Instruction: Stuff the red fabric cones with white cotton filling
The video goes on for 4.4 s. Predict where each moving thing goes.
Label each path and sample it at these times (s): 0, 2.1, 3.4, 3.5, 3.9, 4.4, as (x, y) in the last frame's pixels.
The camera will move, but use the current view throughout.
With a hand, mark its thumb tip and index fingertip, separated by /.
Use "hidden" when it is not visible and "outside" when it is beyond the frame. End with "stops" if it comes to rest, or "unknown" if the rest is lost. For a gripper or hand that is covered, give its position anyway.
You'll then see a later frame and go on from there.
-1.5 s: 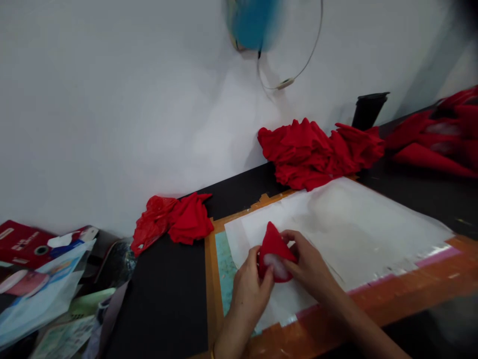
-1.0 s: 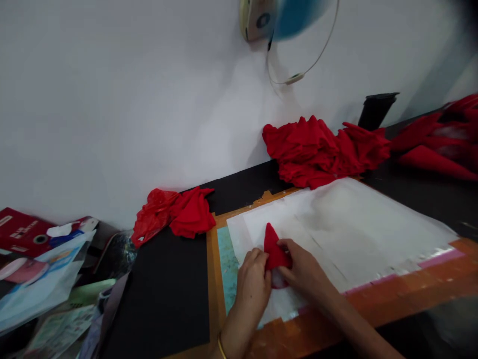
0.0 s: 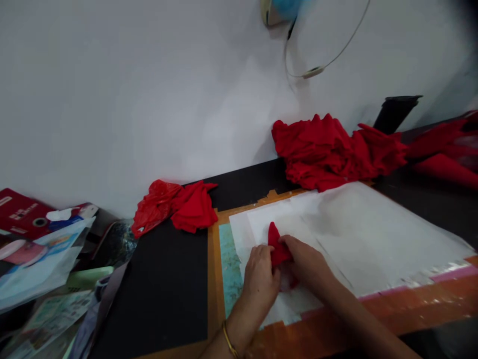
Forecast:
red fabric cone with white stuffing: (279, 250) (270, 247) (269, 262) (263, 261) (253, 250) (261, 254)
left hand: (271, 269)/(276, 251) (262, 256)/(269, 246) (274, 256)/(266, 237) (264, 247)/(258, 236) (246, 235)/(246, 230) (255, 242)/(257, 236)
right hand: (292, 256)/(281, 246) (278, 265)/(273, 250) (279, 271)/(260, 249) (279, 272)/(263, 245) (283, 289)/(266, 272) (282, 284)/(271, 261)

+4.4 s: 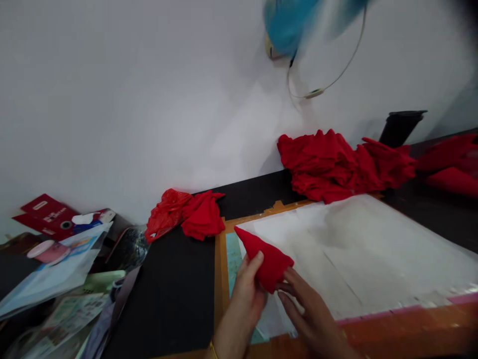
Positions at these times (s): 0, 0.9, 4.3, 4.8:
red fabric cone with white stuffing: (267, 261) (277, 262) (270, 286) (283, 296)
left hand: (261, 250)/(263, 244) (276, 259)/(268, 245) (246, 253)/(264, 257) (276, 272)/(276, 262)

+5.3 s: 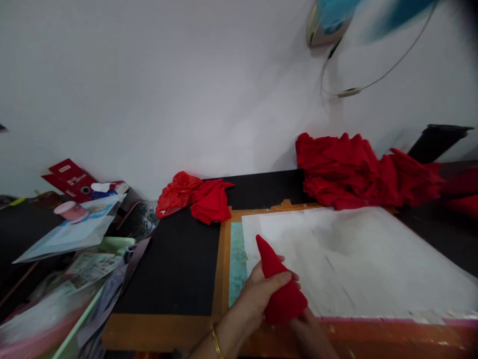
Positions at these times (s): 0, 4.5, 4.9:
red fabric cone with white stuffing: (280, 286) (283, 283) (277, 273)
left hand: (287, 272)/(282, 260) (285, 256)/(288, 255) (271, 245)/(269, 242)
right hand: (281, 302)/(271, 295) (260, 265)/(241, 261) (280, 295)/(274, 293)

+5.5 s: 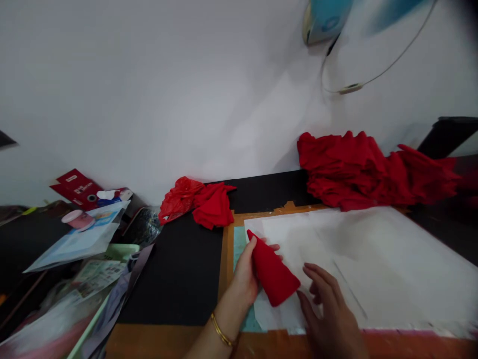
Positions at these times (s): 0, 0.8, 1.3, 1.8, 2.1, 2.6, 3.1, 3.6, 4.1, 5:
red fabric cone with white stuffing: (273, 272) (272, 269) (279, 272) (276, 268) (275, 270) (280, 267) (277, 262) (280, 255) stops
left hand: (255, 237)/(265, 241) (251, 236)/(268, 238) (273, 250)/(273, 252) (267, 244)/(270, 248) (265, 243)/(268, 250) (275, 250)/(277, 248) (273, 260)/(268, 243) (270, 252)/(267, 244) (264, 256)/(267, 249) (264, 256)/(268, 245)
right hand: (307, 292)/(303, 270) (296, 289)/(292, 273) (299, 276)/(293, 258) (290, 270)/(282, 271) (294, 270)/(287, 259) (293, 264)/(285, 259) (290, 258)/(282, 253) (291, 256)/(281, 244) (300, 255)/(290, 248) (300, 253)/(288, 245)

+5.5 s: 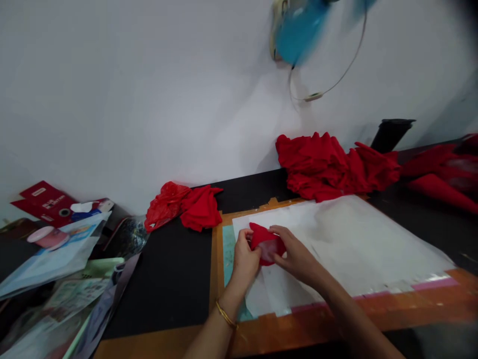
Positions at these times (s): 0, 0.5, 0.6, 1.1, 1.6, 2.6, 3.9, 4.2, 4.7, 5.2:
red fabric cone with white stuffing: (266, 244) (265, 245) (266, 246) (266, 246) (262, 243) (266, 247) (256, 243) (251, 245) (258, 250) (250, 250)
left hand: (257, 250)/(256, 233) (255, 253)/(256, 236) (257, 251)/(257, 236) (257, 251)/(258, 238) (257, 251)/(262, 241) (258, 256)/(259, 241) (245, 227)/(255, 230) (252, 238)/(255, 235) (268, 250)/(265, 234) (261, 258)/(259, 250)
right hand: (276, 252)/(268, 232) (281, 251)/(271, 237) (280, 251)/(270, 236) (284, 251)/(276, 244) (271, 244)/(265, 241) (279, 250)/(275, 236) (271, 271)/(255, 254) (276, 277)/(261, 264) (279, 269)/(264, 267) (279, 276)/(266, 268)

